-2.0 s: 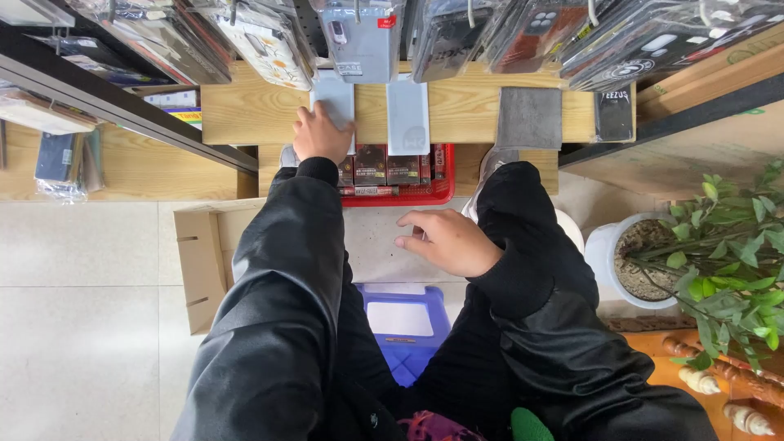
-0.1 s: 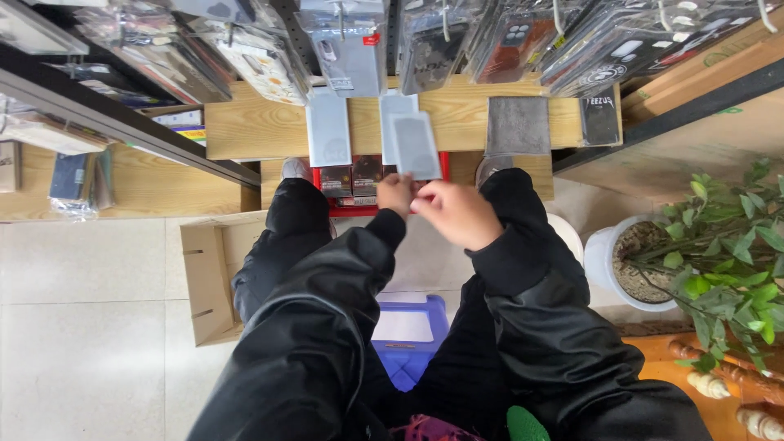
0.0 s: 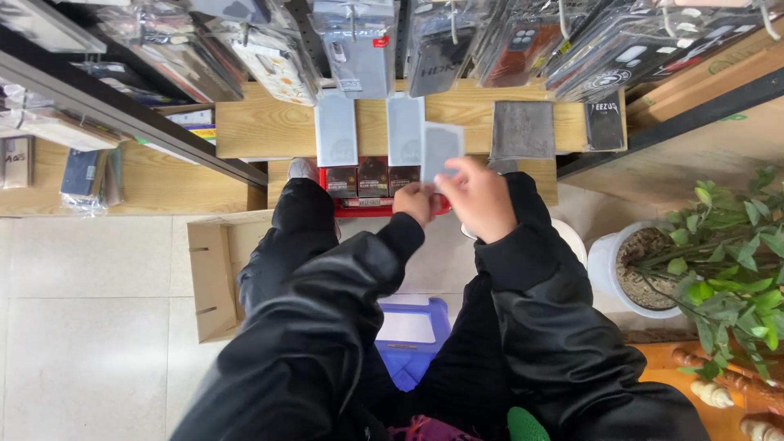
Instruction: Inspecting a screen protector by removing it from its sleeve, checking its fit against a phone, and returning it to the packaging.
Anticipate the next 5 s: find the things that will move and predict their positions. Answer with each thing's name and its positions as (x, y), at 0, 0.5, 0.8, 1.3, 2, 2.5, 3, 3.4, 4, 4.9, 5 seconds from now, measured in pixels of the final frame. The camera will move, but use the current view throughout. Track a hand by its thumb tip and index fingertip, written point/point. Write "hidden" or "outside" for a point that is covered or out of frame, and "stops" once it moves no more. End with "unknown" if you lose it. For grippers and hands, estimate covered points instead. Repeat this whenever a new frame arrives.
translucent white sleeve: (441, 156) (427, 143) (370, 206) (384, 217) (381, 205) (388, 223) (428, 277) (432, 288) (428, 287) (415, 255) (411, 250)
black glass screen protector: hidden hidden hidden hidden (379, 184) (388, 195) (434, 250) (455, 226) (461, 209) (419, 250) (413, 243)
left hand: (431, 187)/(434, 192) (390, 179)/(393, 174) (325, 168)/(396, 146) (357, 183)/(417, 179) (360, 178)/(394, 188) (395, 199)/(420, 199) (441, 249)/(472, 244) (445, 262)/(479, 256) (419, 222)/(479, 239) (388, 198)/(445, 207) (382, 191)/(438, 199)
right hand: (446, 172)/(458, 159) (416, 194)/(419, 225) (382, 258)/(385, 280) (382, 256)/(382, 268) (385, 244)/(376, 248) (444, 199)/(428, 202) (485, 213)/(431, 179) (520, 171)/(467, 154) (515, 153)/(464, 144) (464, 182)/(429, 160) (454, 192)/(427, 161)

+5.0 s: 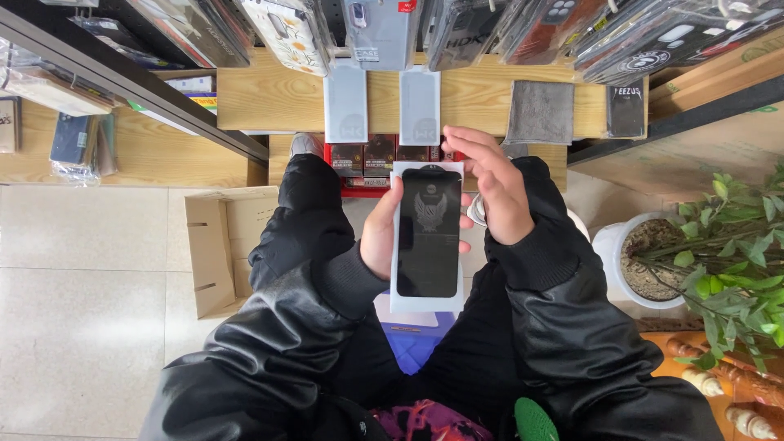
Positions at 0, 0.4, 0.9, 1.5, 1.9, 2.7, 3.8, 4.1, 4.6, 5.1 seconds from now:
translucent white sleeve: (428, 239) (417, 228) (400, 217) (386, 204) (416, 224) (387, 208) (418, 232) (405, 223) (398, 218) (413, 238)
black glass screen protector: (429, 232) (419, 224) (400, 210) (386, 198) (414, 224) (388, 200) (417, 231) (404, 217) (396, 208) (416, 231)
left hand: (397, 174)/(458, 185) (397, 178)/(434, 167) (356, 166)/(408, 153) (342, 152)/(412, 148) (387, 175)/(432, 172) (340, 148)/(413, 152) (389, 184)/(434, 177) (368, 164)/(426, 164) (353, 160)/(422, 157) (397, 177)/(440, 177)
right hand: (479, 179)/(447, 143) (446, 197)/(427, 151) (412, 261)/(382, 209) (414, 288)/(381, 234) (434, 217)/(416, 158) (406, 322)/(364, 269) (446, 209)/(419, 166) (416, 287)/(381, 230) (398, 299)/(363, 256) (423, 245)/(395, 193)

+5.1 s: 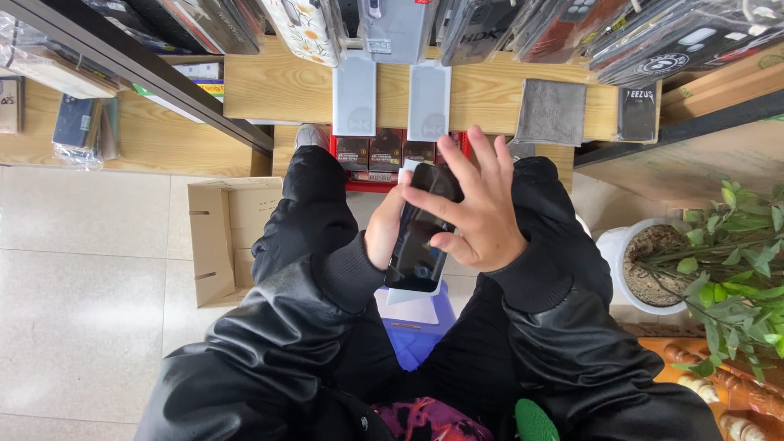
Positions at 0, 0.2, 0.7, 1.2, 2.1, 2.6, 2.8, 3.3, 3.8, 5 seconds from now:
translucent white sleeve: (420, 235) (422, 235) (426, 232) (419, 220) (400, 199) (380, 182) (370, 178) (380, 197) (372, 190) (384, 203)
black glass screen protector: (424, 228) (429, 230) (429, 227) (420, 210) (396, 191) (372, 176) (364, 170) (387, 171) (368, 167) (399, 178)
left hand: (407, 172)/(450, 174) (415, 176)/(451, 181) (403, 184)/(449, 179) (386, 158)/(434, 158) (359, 146)/(414, 146) (324, 129)/(395, 118) (321, 136)/(374, 114) (332, 134)/(357, 105) (310, 132)/(348, 100) (374, 147)/(382, 116)
right hand: (433, 242)/(405, 188) (438, 231)/(416, 175) (445, 214)/(432, 154) (449, 196)/(446, 141) (442, 264)/(418, 188) (438, 282)/(409, 217) (437, 289)/(406, 227) (420, 290)/(391, 237) (441, 272)/(415, 213) (432, 292)/(399, 239)

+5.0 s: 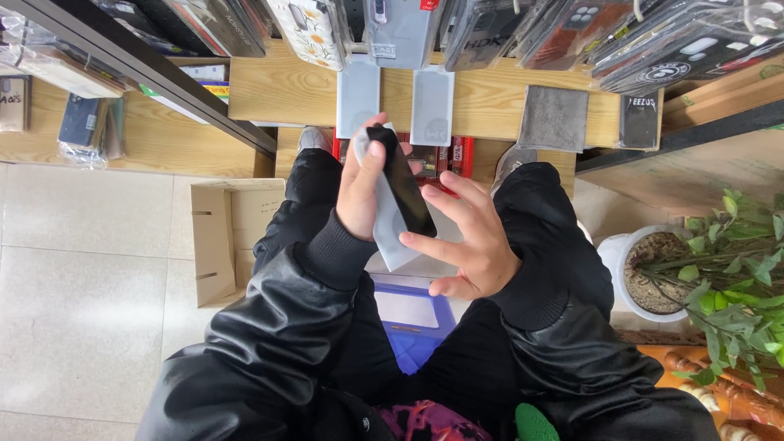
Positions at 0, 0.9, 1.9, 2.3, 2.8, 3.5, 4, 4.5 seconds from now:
translucent white sleeve: (386, 206) (421, 212) (393, 186) (386, 174) (399, 185) (413, 206) (408, 199) (403, 203)
black glass screen protector: (402, 181) (439, 216) (480, 195) (489, 196) (493, 195) (494, 202) (471, 198) (461, 196)
left hand: (377, 150)/(385, 120) (466, 243)/(454, 152) (381, 149)/(393, 146) (378, 140)/(381, 146) (405, 152)/(402, 161) (428, 177)/(413, 181) (411, 168)/(407, 170) (404, 168)/(406, 164)
right hand: (433, 295)/(401, 241) (464, 225)/(452, 168) (530, 164)/(457, 158) (539, 170)/(465, 167) (548, 170)/(465, 171) (528, 221)/(483, 155) (441, 233)/(484, 154) (433, 216)/(471, 159)

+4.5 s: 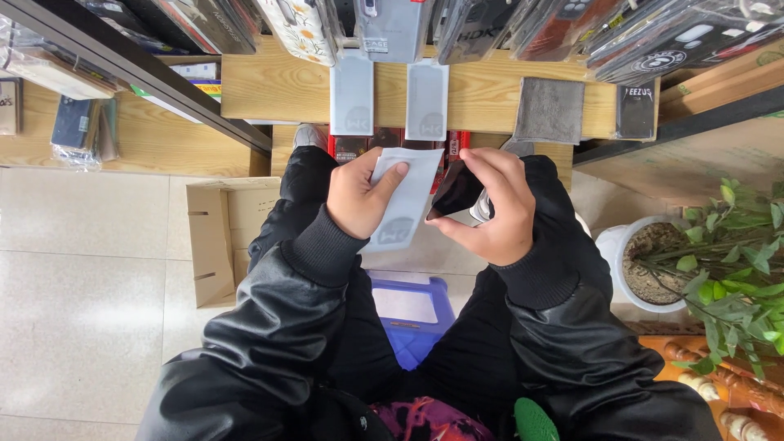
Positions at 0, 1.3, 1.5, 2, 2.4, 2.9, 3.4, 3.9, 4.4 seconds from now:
translucent white sleeve: (398, 200) (396, 202) (400, 202) (413, 187) (411, 187) (407, 189) (415, 193) (429, 198) (419, 217)
black glass screen protector: (456, 191) (465, 207) (464, 208) (501, 184) (506, 168) (499, 163) (474, 170) (461, 179) (423, 206)
left hand: (398, 164)/(401, 160) (401, 161)/(403, 158) (406, 165)/(406, 161) (419, 179)/(419, 175) (416, 181)/(420, 178) (415, 181)/(423, 181) (426, 188)/(433, 184) (435, 189)/(448, 183) (412, 173)/(424, 175)
right hand: (428, 212)/(465, 154) (438, 238)/(480, 181) (444, 241)/(481, 169) (540, 178)/(526, 126) (560, 151)/(551, 119) (547, 145)/(537, 130) (516, 150)/(529, 135) (469, 167)/(500, 135) (436, 193)/(446, 161)

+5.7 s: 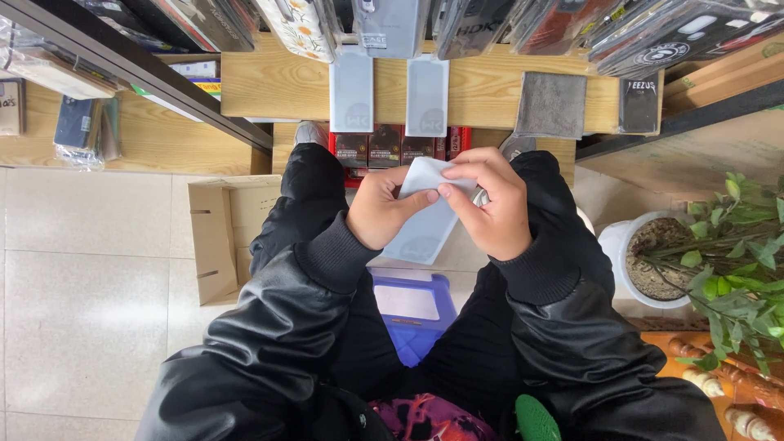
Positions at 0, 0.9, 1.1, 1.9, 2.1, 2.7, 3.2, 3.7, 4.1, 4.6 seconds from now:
translucent white sleeve: (428, 209) (401, 200) (408, 193) (427, 230) (423, 233) (377, 159) (392, 122) (348, 98) (351, 95) (353, 94)
left hand: (443, 191)/(439, 189) (359, 131)/(377, 140) (381, 144)/(387, 159) (438, 178)/(432, 196) (427, 169)/(424, 194) (321, 106)/(339, 120) (377, 128)/(361, 107) (340, 104)/(326, 91) (345, 106)/(327, 97) (352, 98)/(330, 81)
right hand: (441, 184)/(443, 174) (396, 239)/(393, 242) (398, 242)/(400, 252) (447, 179)/(444, 201) (443, 178)/(446, 207) (411, 200)/(407, 229) (426, 193)/(423, 211) (412, 220)/(407, 216) stops

